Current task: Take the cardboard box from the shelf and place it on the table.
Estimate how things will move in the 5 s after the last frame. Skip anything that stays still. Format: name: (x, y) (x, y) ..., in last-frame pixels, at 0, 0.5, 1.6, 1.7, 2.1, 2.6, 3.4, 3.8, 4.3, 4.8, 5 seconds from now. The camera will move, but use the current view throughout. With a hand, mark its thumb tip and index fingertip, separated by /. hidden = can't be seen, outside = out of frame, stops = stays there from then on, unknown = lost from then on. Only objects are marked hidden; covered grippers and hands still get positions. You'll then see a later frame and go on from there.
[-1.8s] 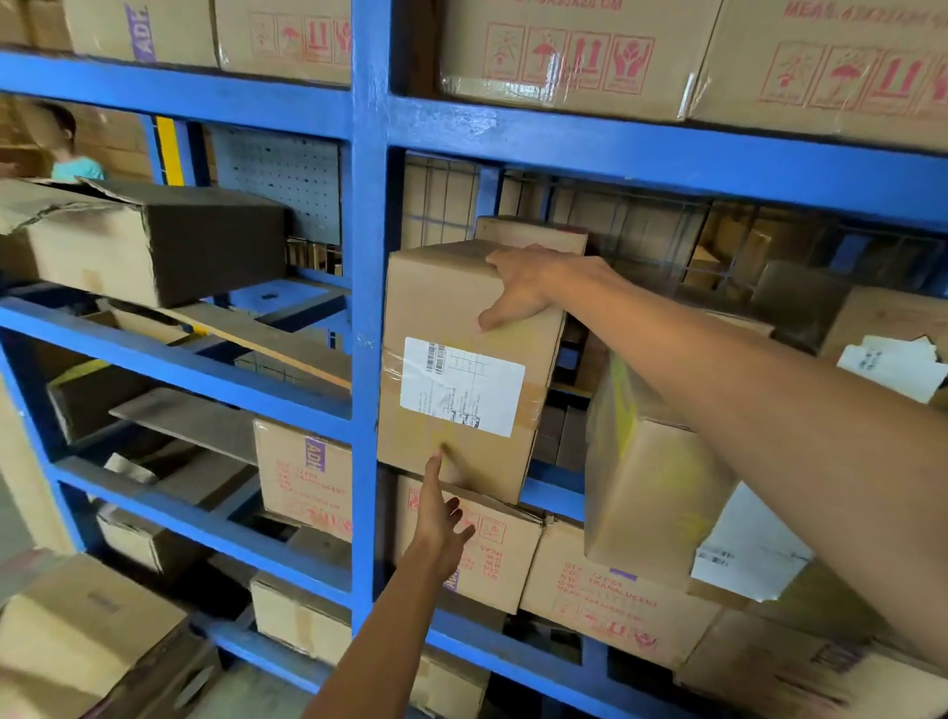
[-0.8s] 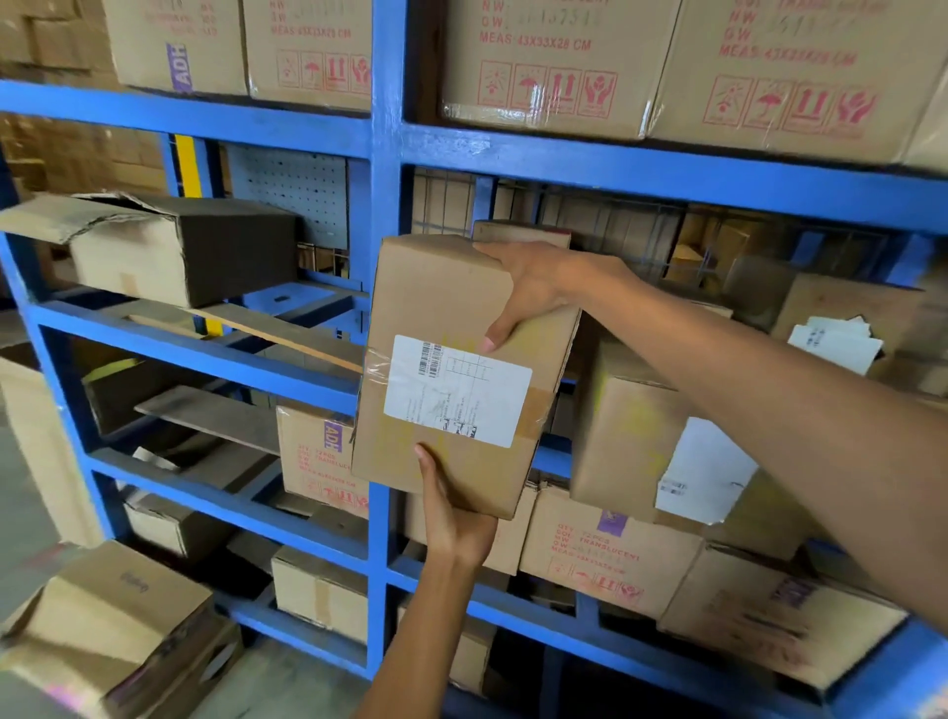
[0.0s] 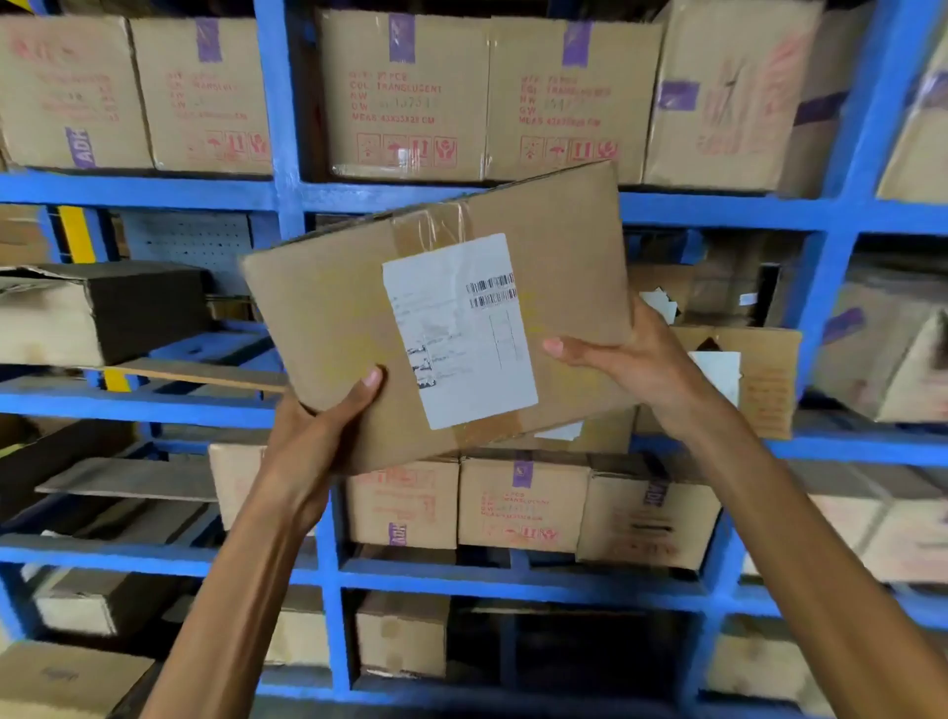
brown cardboard box with white label: (444, 319) (843, 323) hidden hidden outside hidden hidden hidden hidden hidden hidden
left hand: (375, 377)/(358, 353) (740, 346)/(699, 322) unknown
right hand: (545, 350)/(567, 279) outside unknown

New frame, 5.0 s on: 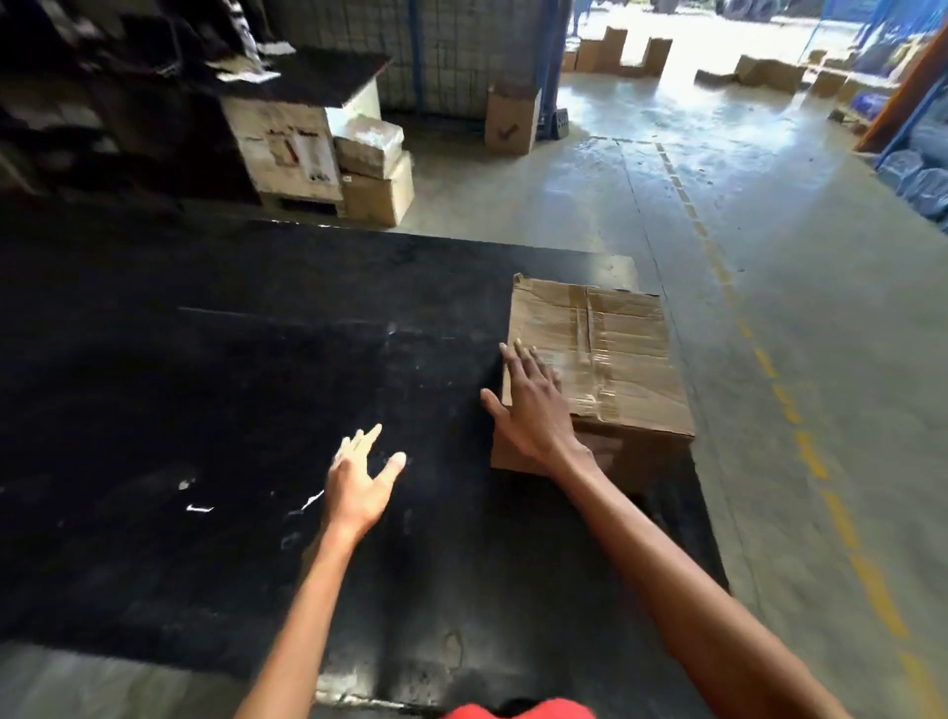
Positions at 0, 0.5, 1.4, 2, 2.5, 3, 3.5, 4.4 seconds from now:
left hand: (399, 458)/(377, 429) outside unknown
right hand: (483, 388)/(505, 343) outside unknown

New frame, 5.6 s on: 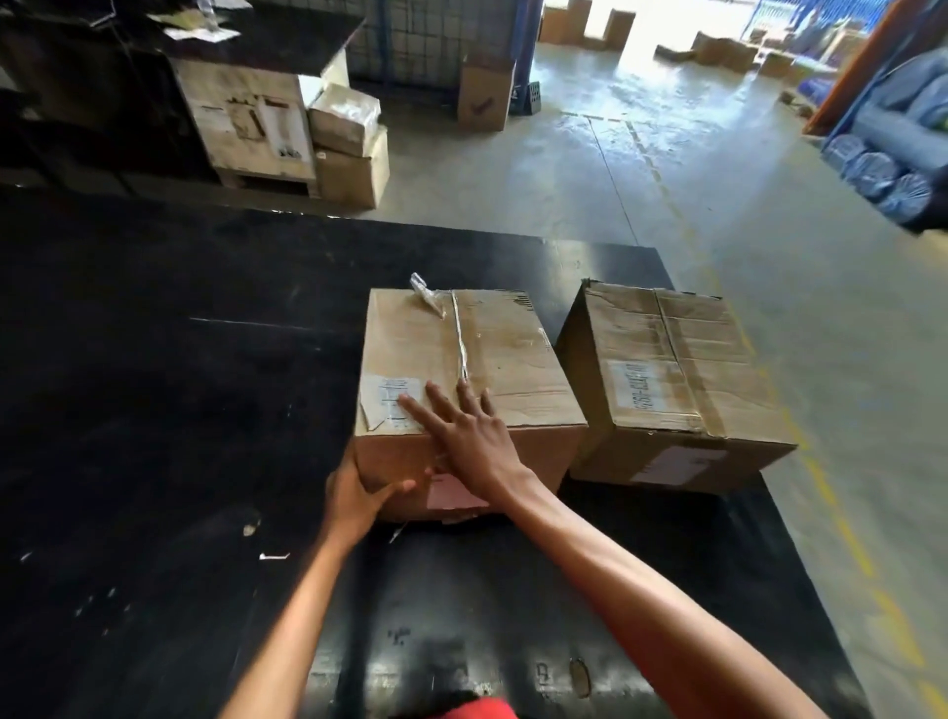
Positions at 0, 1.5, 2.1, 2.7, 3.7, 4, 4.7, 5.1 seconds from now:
cardboard box with yellow print: (462, 400) (511, 370) (528, 371) stops
left hand: (418, 492)/(381, 446) (472, 448)/(440, 365) (366, 521)/(313, 473) unknown
right hand: (429, 465)/(406, 389) (565, 446)/(571, 368) (429, 448)/(422, 396) unknown

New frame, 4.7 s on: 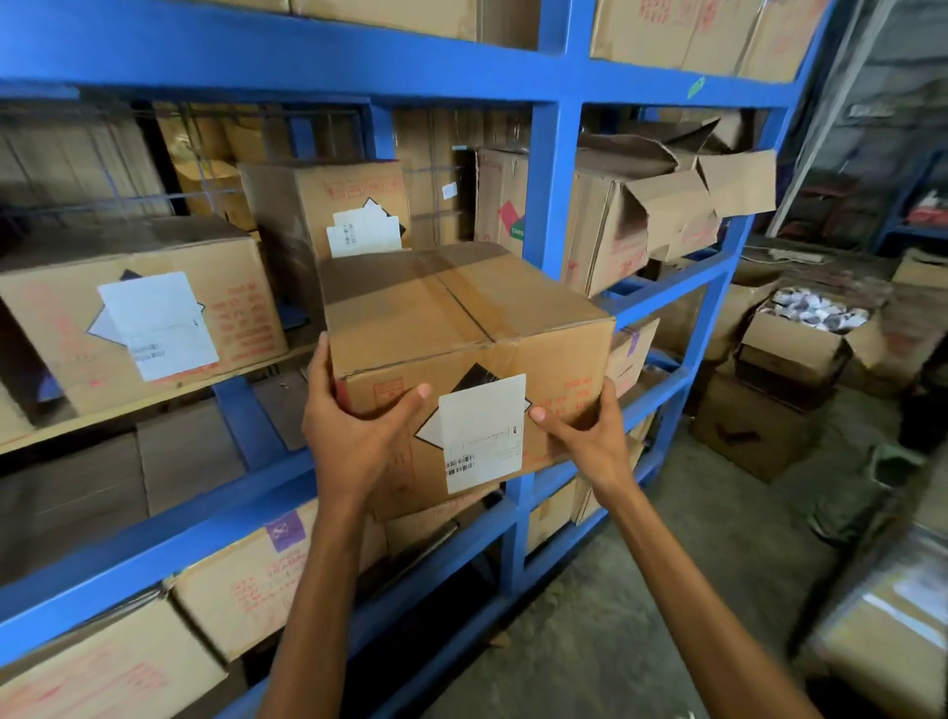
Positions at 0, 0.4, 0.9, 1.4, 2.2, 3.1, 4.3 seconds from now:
cardboard box with red print and red tape: (467, 378) (463, 377) (451, 388) (787, 540) hidden hidden hidden
left hand: (426, 393)/(340, 334) (437, 403)/(407, 307) (484, 390)/(487, 284) (780, 503)/(748, 259) unknown
right hand: (531, 407)/(572, 378) (521, 407)/(490, 407) (483, 428)/(456, 423) (819, 574)/(775, 507) unknown

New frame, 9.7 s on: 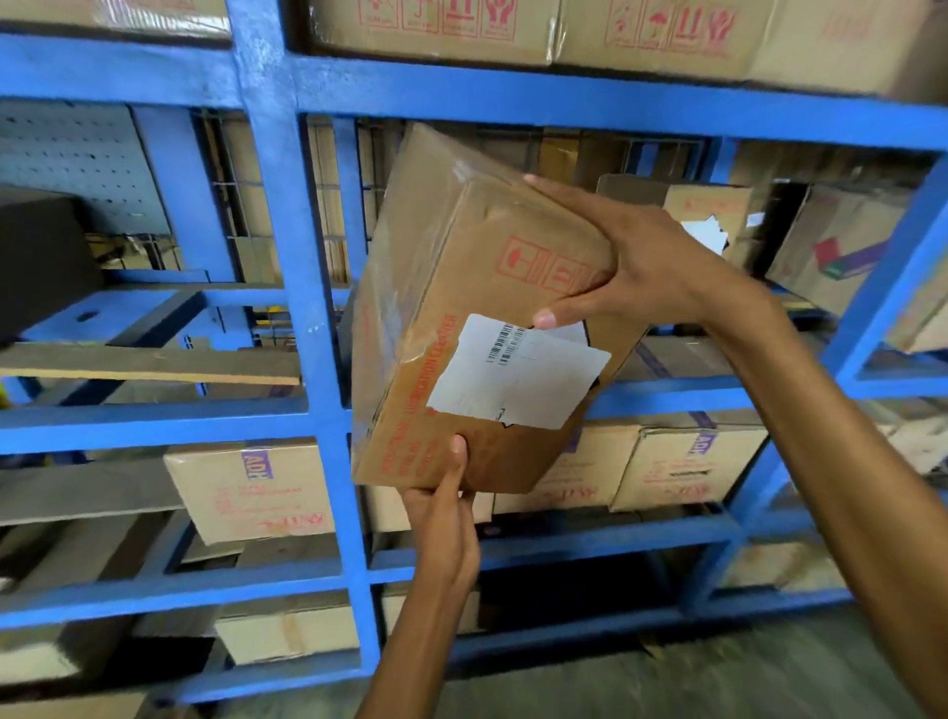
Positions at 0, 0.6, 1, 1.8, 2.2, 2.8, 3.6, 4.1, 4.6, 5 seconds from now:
cardboard box with red print and clear tape: (489, 319) (761, 390) outside hidden hidden hidden hidden hidden hidden hidden
left hand: (461, 435)/(419, 419) (654, 465)/(561, 402) outside/(870, 367) unknown
right hand: (536, 321)/(528, 178) (862, 436)/(907, 351) outside unknown

